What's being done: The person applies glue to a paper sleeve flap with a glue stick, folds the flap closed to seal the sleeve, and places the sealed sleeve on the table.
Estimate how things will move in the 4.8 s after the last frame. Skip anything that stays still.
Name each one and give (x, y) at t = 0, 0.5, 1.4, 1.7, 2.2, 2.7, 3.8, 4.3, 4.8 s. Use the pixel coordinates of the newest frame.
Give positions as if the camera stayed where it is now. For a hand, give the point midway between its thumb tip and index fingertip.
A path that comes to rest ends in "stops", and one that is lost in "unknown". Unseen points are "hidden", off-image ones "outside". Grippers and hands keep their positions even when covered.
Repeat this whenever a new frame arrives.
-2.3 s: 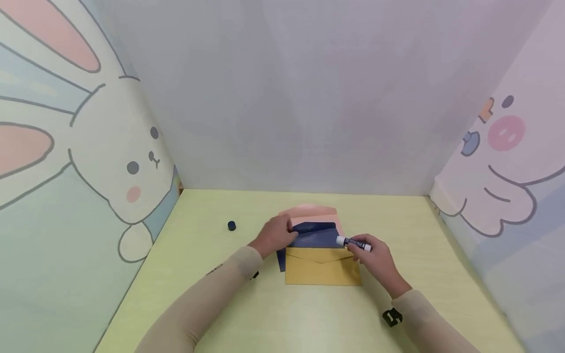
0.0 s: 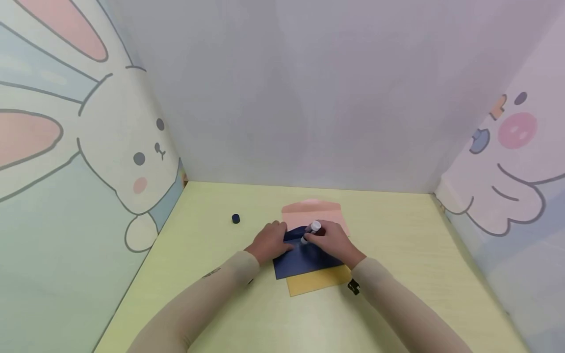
glue stick: (312, 231) (301, 234) (309, 233) (312, 232) (316, 232) (319, 229) (300, 233) (308, 232) (312, 231)

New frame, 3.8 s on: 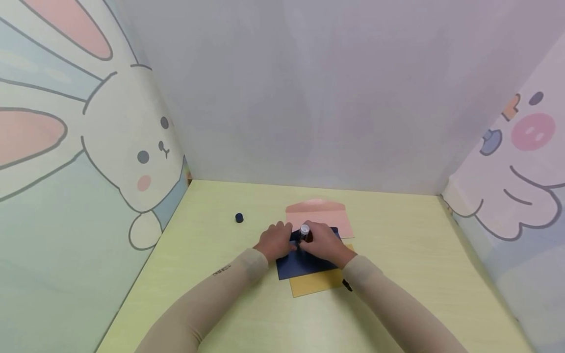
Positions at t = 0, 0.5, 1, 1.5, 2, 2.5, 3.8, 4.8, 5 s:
glue stick: (304, 233) (312, 233) (316, 232) (318, 232) (317, 231) (304, 231) (310, 234) (316, 234) (316, 234)
right hand: (302, 243) (310, 242) (314, 242) (317, 241) (315, 240) (302, 241) (308, 244) (314, 245) (314, 245)

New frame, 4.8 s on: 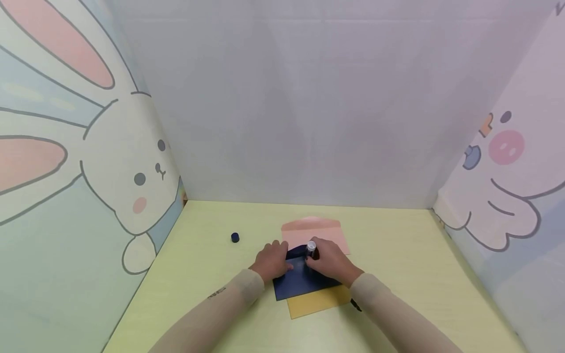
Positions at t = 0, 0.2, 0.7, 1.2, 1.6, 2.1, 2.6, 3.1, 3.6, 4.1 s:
glue stick: (312, 249) (312, 249) (313, 248) (306, 246) (296, 251) (308, 249) (313, 249) (320, 245) (355, 258) (362, 264)
right hand: (310, 261) (310, 261) (311, 259) (304, 256) (294, 262) (307, 260) (312, 259) (318, 255) (352, 262) (360, 268)

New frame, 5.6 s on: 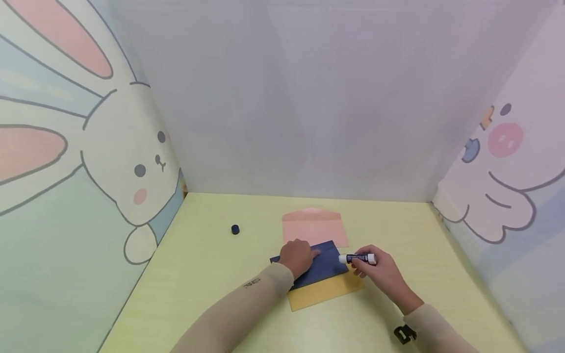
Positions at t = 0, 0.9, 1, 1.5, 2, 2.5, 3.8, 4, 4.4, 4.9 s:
left hand: (313, 262) (299, 260) (299, 261) (300, 261) (309, 258) (305, 257) (303, 253) (307, 254) (303, 256) (297, 259)

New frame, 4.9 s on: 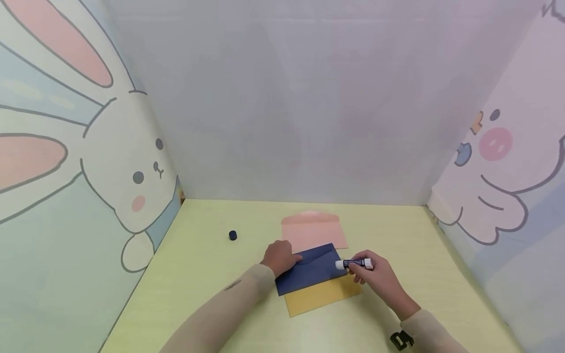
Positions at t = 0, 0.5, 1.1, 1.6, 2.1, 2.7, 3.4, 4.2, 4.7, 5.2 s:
left hand: (296, 263) (292, 264) (300, 263) (309, 264) (303, 264) (296, 265) (305, 262) (303, 263) (298, 263) (292, 264)

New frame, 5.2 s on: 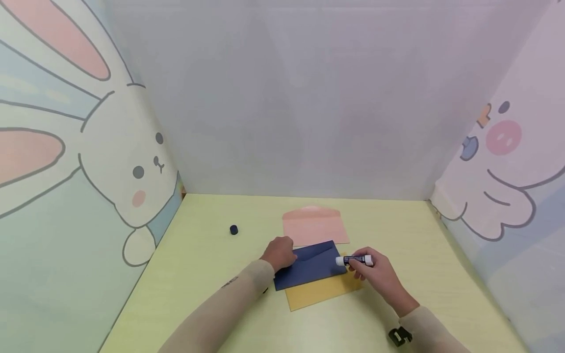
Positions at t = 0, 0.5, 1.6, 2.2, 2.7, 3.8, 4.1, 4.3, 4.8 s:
glue stick: (354, 260) (355, 260) (344, 222) (318, 210) (312, 213) (316, 213) (321, 213) (325, 212) (328, 210)
left hand: (293, 259) (292, 258) (296, 243) stops
right hand: (352, 263) (353, 264) (339, 224) (316, 218) (311, 221) (316, 222) (322, 221) (326, 221) (328, 218)

